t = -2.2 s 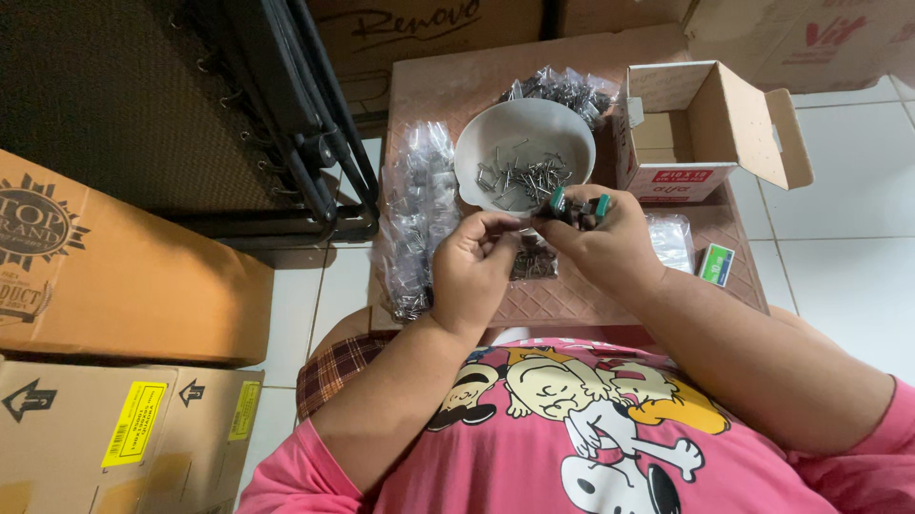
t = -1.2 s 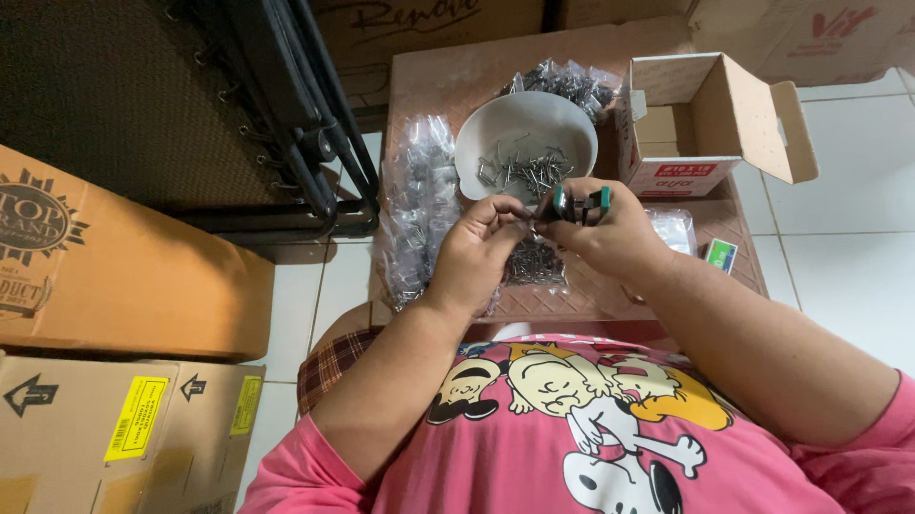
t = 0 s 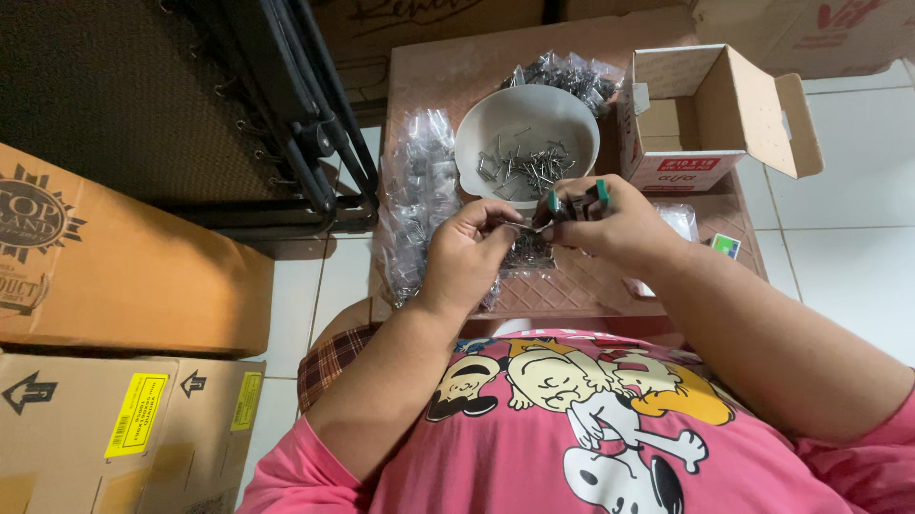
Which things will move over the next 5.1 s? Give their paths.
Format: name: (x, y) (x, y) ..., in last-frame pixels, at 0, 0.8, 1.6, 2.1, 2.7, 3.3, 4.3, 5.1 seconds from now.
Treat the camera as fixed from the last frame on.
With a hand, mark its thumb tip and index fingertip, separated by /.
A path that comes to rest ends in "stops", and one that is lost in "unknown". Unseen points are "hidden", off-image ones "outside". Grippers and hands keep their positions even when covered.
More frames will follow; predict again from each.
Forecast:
green and metal stapler: (578, 201) (574, 201) (549, 229) (549, 238) (551, 236) (545, 241) (570, 202) (572, 88)
small clear bag of nails: (528, 247) (528, 241) (507, 231) (509, 237) (522, 241) (521, 245) (511, 230) (546, 111)
left hand: (516, 228)/(521, 215) (530, 232)/(524, 219) (513, 221)/(519, 214) (520, 233)/(526, 220) (532, 249)/(540, 220) (518, 261)/(532, 228) (528, 240)/(524, 212) (502, 214)/(507, 196)
right hand: (538, 235)/(545, 219) (542, 235)/(547, 216) (559, 248)/(550, 203) (553, 267)/(557, 223) (561, 255)/(556, 225) (560, 255)/(561, 230) (580, 223)/(576, 178) (578, 104)/(583, 107)

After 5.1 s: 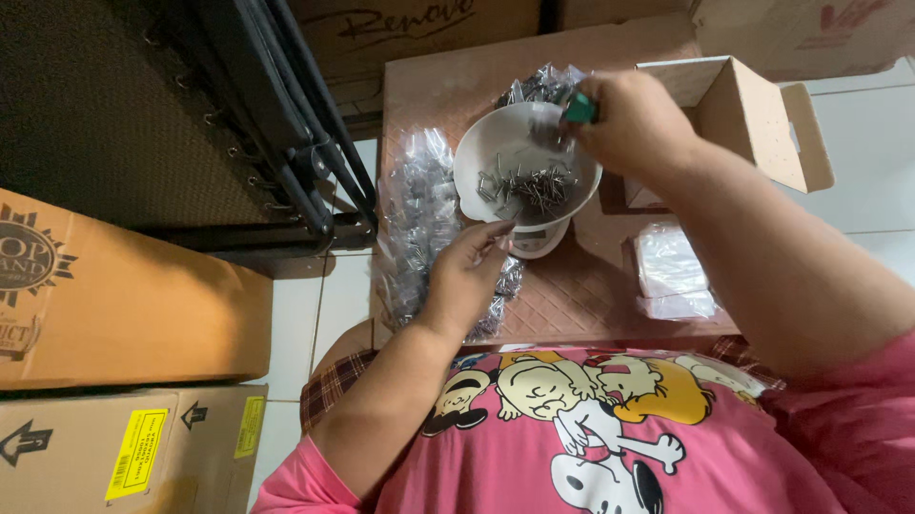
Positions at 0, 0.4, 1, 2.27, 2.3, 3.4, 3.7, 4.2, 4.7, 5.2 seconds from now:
green and metal stapler: (576, 110) (564, 59) (541, 92) (546, 226) (548, 224) (574, 211) (576, 253) (573, 232) stops
small clear bag of nails: (549, 134) (552, 83) hidden hidden hidden hidden hidden hidden hidden hidden
left hand: (506, 243)/(511, 223) (508, 253)/(511, 236) (474, 234)/(477, 218) (540, 266)/(527, 228) (541, 262)/(531, 234) (489, 232)/(515, 224) (493, 235)/(513, 227) (498, 240)/(522, 232) (509, 239)/(523, 221) (515, 251)/(524, 243)
right hand: (583, 126)/(588, 129) (581, 77)/(577, 87) (537, 120)/(545, 117) (542, 241)/(552, 233) (543, 238)/(555, 231) (525, 234)/(537, 222) (538, 240)/(540, 238) (531, 253)/(535, 236) (535, 239)/(531, 218) (537, 238)/(534, 230)

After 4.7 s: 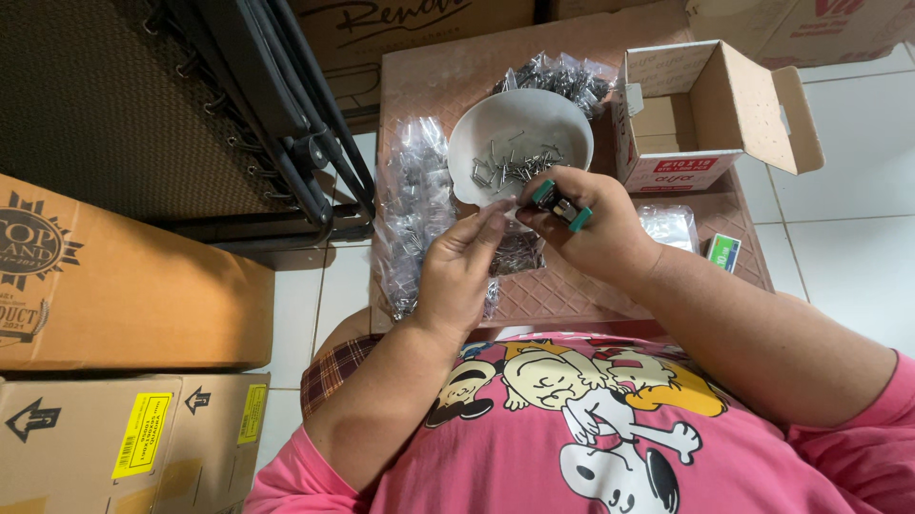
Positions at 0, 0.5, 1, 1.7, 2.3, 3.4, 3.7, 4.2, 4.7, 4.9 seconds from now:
small clear bag of nails: (516, 244) (521, 245) (522, 242) (521, 254) (527, 252) (524, 264) (525, 252) (524, 249) (521, 256) (522, 259)
left hand: (497, 217)/(511, 200) (503, 229)/(511, 220) (512, 232)/(509, 215) (514, 234)/(494, 237) (521, 238)/(513, 221) (518, 253)/(511, 229) (524, 241)/(522, 221) (513, 226)/(513, 217) (507, 237)/(511, 233) (505, 239)/(516, 238)
right hand: (523, 218)/(518, 197) (524, 215)/(520, 207) (521, 227)/(518, 210) (514, 243)/(517, 223) (513, 230)/(523, 221) (527, 245)/(529, 233) (533, 242)/(533, 231) (519, 230)/(521, 217) (535, 234)/(533, 224) (532, 237)/(532, 216)

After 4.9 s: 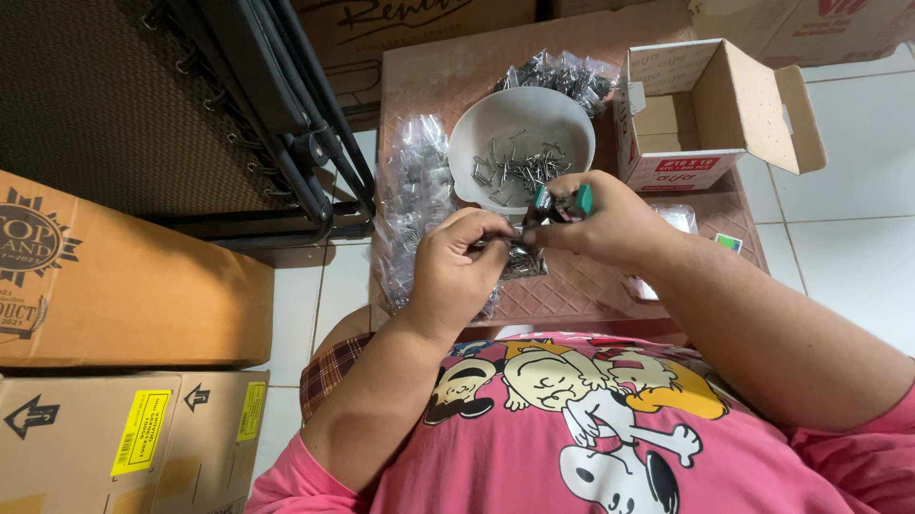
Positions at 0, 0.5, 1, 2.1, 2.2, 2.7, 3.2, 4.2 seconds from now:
green and metal stapler: (562, 204) (567, 191) (543, 213) (533, 244) (534, 244) (533, 247) (533, 251) (529, 224)
small clear bag of nails: (522, 257) (523, 235) (497, 231) (500, 251) (502, 251) (516, 253) (518, 254) (503, 240)
left hand: (504, 237)/(515, 236) (511, 225)/(508, 219) (498, 216)/(500, 216) (512, 248)/(522, 237) (513, 251)/(524, 235) (525, 270)/(526, 236) (535, 269)/(528, 242) (502, 239)/(511, 225)
right hand: (531, 235)/(532, 214) (527, 227)/(530, 202) (540, 239)/(537, 191) (552, 262)/(548, 239) (549, 262)/(549, 242) (552, 262)/(557, 245) (552, 263)/(558, 249) (543, 245)/(537, 227)

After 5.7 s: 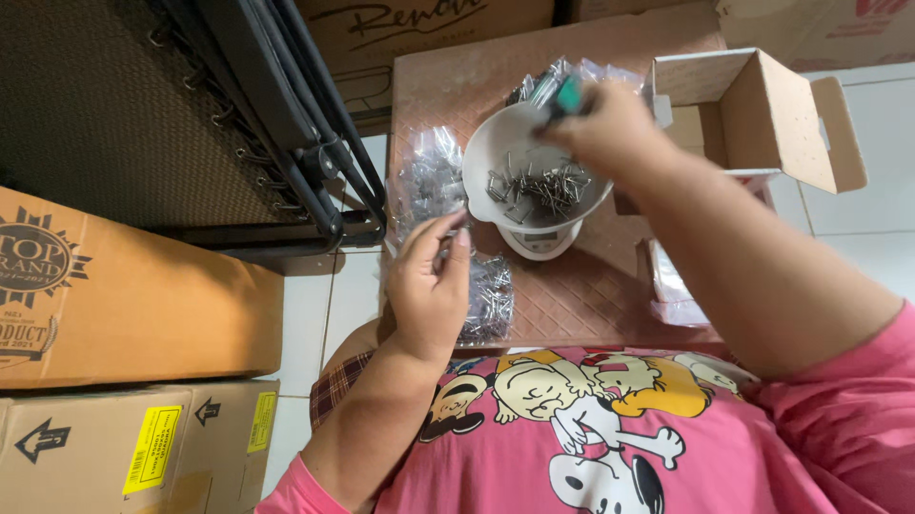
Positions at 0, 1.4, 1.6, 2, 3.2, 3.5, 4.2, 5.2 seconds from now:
green and metal stapler: (560, 97) (542, 227) (545, 240) (571, 266) (597, 216) (600, 216) (598, 252) (586, 240)
small clear bag of nails: hidden (516, 271) (517, 268) (528, 269) (523, 256) (525, 266) (534, 274) (536, 287)
left hand: (463, 236)/(460, 214) (556, 294)/(513, 218) (547, 278)/(531, 238) (545, 284)/(535, 250) (497, 252)/(531, 230) (501, 246)/(514, 244) (512, 252)/(528, 241) (515, 257)/(509, 245)
right hand: (528, 138)/(550, 127) (527, 254)/(534, 239) (522, 263)/(537, 242) (565, 274)/(555, 246) (532, 244)/(544, 230) (533, 241)/(549, 229) (548, 239)/(553, 241) (531, 252)/(531, 238)

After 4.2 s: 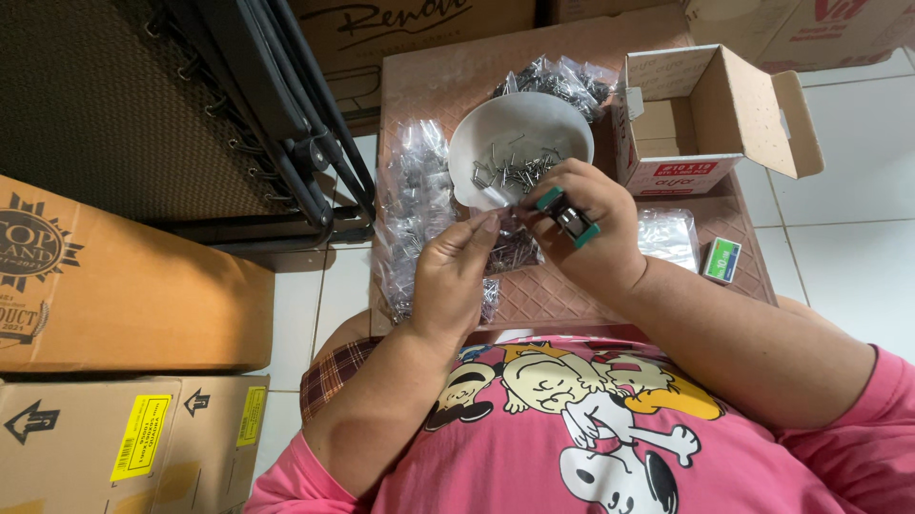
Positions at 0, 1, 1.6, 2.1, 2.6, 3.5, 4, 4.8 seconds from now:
green and metal stapler: (568, 217) (558, 208) (566, 195) (570, 194) (567, 192) (561, 212) (549, 206) (544, 210)
small clear bag of nails: (510, 241) (513, 255) (517, 249) (524, 244) (525, 246) (520, 256) (515, 265) (515, 253)
left hand: (490, 222)/(505, 212) (493, 228)/(487, 216) (489, 232)/(497, 224) (511, 230)/(507, 221) (516, 237)/(507, 222) (510, 243)/(503, 220) (512, 237)/(508, 223) (507, 233)/(502, 224)
right hand: (522, 206)/(526, 208) (507, 221)/(506, 207) (510, 220)/(514, 204) (513, 221)/(522, 204) (509, 224)/(516, 205) (515, 241)/(515, 232) (515, 236)/(521, 225) (514, 241)/(513, 215)

